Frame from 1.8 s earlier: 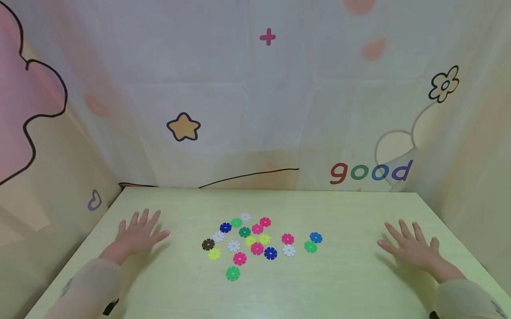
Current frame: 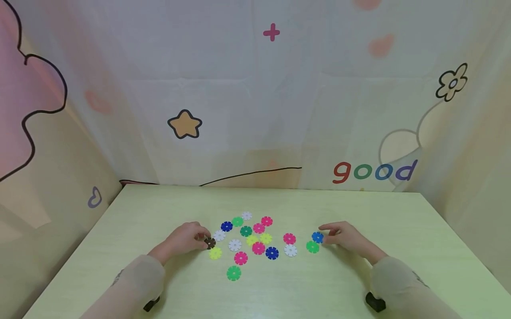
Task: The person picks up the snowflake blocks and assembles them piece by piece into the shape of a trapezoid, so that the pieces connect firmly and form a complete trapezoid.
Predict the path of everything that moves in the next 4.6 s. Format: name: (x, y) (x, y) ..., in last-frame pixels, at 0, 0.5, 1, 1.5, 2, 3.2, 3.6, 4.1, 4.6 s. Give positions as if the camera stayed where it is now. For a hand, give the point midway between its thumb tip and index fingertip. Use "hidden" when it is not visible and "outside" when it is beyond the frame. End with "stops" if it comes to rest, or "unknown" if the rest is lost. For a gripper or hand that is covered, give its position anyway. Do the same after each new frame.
brown snowflake block: (209, 243) (209, 243) (209, 242) (218, 237) (237, 241) (259, 254) (260, 258) (261, 262) (263, 263)
light blue snowflake block: (318, 237) (317, 237) (321, 238) (310, 232) (286, 239) (270, 255) (271, 260) (272, 264) (274, 265)
left hand: (216, 237) (216, 238) (215, 237) (222, 232) (240, 237) (263, 250) (264, 253) (264, 258) (267, 258)
right hand: (317, 229) (316, 231) (319, 232) (309, 224) (286, 231) (269, 245) (270, 248) stops

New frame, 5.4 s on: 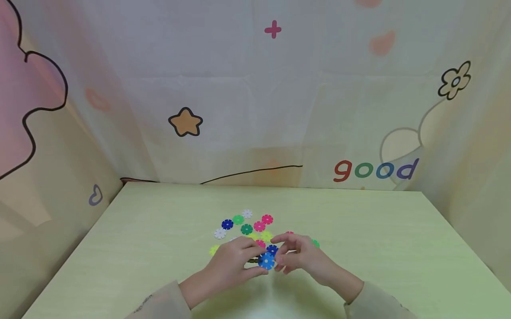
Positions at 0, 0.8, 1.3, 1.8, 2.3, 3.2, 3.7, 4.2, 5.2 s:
brown snowflake block: (254, 261) (240, 258) (241, 257) (245, 254) (249, 253) (250, 256) (250, 261) stops
light blue snowflake block: (267, 261) (251, 260) (252, 259) (257, 256) (261, 255) (263, 258) (263, 262) (264, 267) (264, 267)
light green snowflake block: (315, 244) (313, 244) (314, 245) (293, 245) (277, 252) (274, 257) (275, 261) stops
left hand: (270, 257) (255, 255) (255, 255) (260, 252) (264, 251) (266, 255) (267, 260) stops
right hand: (275, 243) (309, 238) (312, 240) (291, 237) (276, 245) (272, 251) (274, 256) stops

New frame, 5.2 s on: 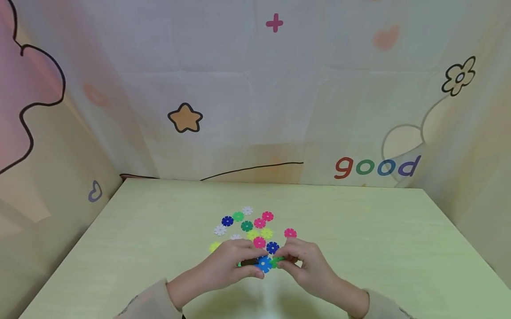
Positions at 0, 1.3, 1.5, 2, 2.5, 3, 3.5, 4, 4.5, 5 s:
brown snowflake block: (250, 261) (240, 257) (236, 253) (236, 254) (236, 255) (234, 251) (233, 247) hidden hidden hidden
light blue snowflake block: (264, 264) (251, 256) (245, 253) (246, 252) (245, 252) (244, 247) (241, 243) (243, 243) (244, 245) (242, 248)
light green snowflake block: (275, 261) (262, 254) (256, 250) (257, 249) (256, 249) (255, 244) (253, 240) (255, 241) (255, 244) (256, 248)
pink snowflake block: (290, 233) (290, 233) (290, 233) (290, 233) (293, 234) (296, 228) (277, 235) (270, 241) (267, 244) (267, 250)
left hand: (269, 258) (264, 252) (258, 248) (260, 245) (260, 247) (258, 241) (256, 238) (260, 239) (262, 240) (261, 247)
right hand: (276, 256) (279, 237) (287, 224) (288, 228) (291, 229) (294, 221) (277, 228) (271, 232) (268, 236) (267, 239)

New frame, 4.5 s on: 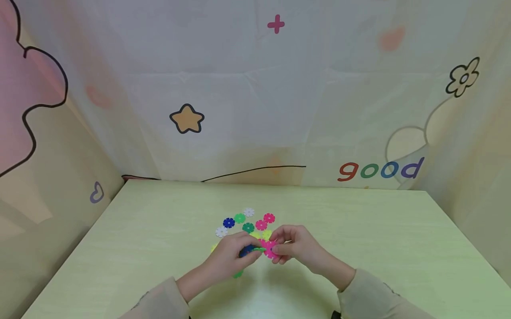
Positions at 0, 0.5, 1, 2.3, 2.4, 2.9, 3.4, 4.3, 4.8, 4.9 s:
light blue snowflake block: (247, 250) (245, 253) (241, 255) (234, 250) (232, 249) (229, 249) (228, 250) (236, 255) hidden hidden
light green snowflake block: (259, 249) (259, 254) (257, 255) (244, 249) (240, 248) (237, 248) (237, 249) (245, 253) (247, 260) (248, 260)
pink snowflake block: (271, 250) (271, 256) (268, 258) (255, 246) (252, 245) (249, 246) (249, 246) (256, 252) (259, 259) (260, 259)
left hand: (265, 245) (265, 252) (262, 252) (259, 244) (256, 243) (253, 243) (252, 243) (261, 249) (264, 255) (265, 256)

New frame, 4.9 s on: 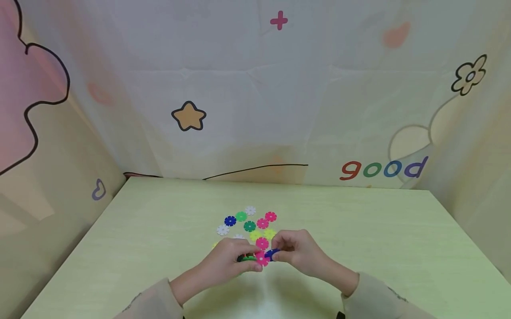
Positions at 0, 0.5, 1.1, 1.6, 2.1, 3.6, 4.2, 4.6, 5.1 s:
brown snowflake block: hidden (233, 274) (229, 274) (223, 270) (222, 270) (234, 270) (231, 269) (228, 270) (225, 275)
light green snowflake block: (249, 259) (250, 253) (247, 259) (239, 253) (238, 253) (248, 251) (248, 253) (246, 255) (245, 260)
pink snowflake block: (262, 258) (261, 247) (257, 244) (247, 245) (246, 245) hidden hidden hidden hidden
dark blue snowflake block: (271, 254) (271, 243) (261, 238) (252, 231) (251, 231) (259, 227) (261, 231) (262, 234) (262, 240)
white snowflake block: hidden hidden (297, 246) (297, 246) (296, 245) (276, 237) (274, 234) (273, 235) (273, 240)
left hand: (266, 254) (270, 243) (262, 239) (255, 227) (253, 226) (261, 223) (263, 224) (263, 227) (264, 231)
right hand: (272, 247) (271, 236) (282, 229) (298, 234) (294, 240) (278, 228) (276, 227) (275, 229) (275, 237)

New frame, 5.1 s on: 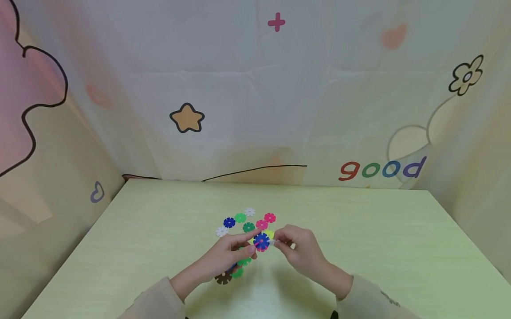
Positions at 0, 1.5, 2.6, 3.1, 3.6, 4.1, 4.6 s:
brown snowflake block: (224, 277) (201, 277) (202, 276) (204, 279) (207, 282) (209, 284) hidden
light green snowflake block: (244, 261) (222, 261) (222, 261) (223, 261) (226, 264) hidden hidden
dark blue snowflake block: (261, 241) (235, 238) (235, 237) (235, 237) (239, 241) (241, 244) (245, 251)
white snowflake block: (272, 242) (247, 239) (247, 239) (247, 240) (250, 243) (255, 247) (258, 253)
pink snowflake block: (270, 218) (270, 218) (275, 226) (271, 236) (267, 243) (267, 249) (269, 256)
left hand: (263, 232) (248, 234) (248, 231) (248, 231) (252, 232) (256, 239) (259, 246)
right hand: (274, 238) (271, 218) (274, 224) (270, 229) (266, 233) (266, 239) (266, 245)

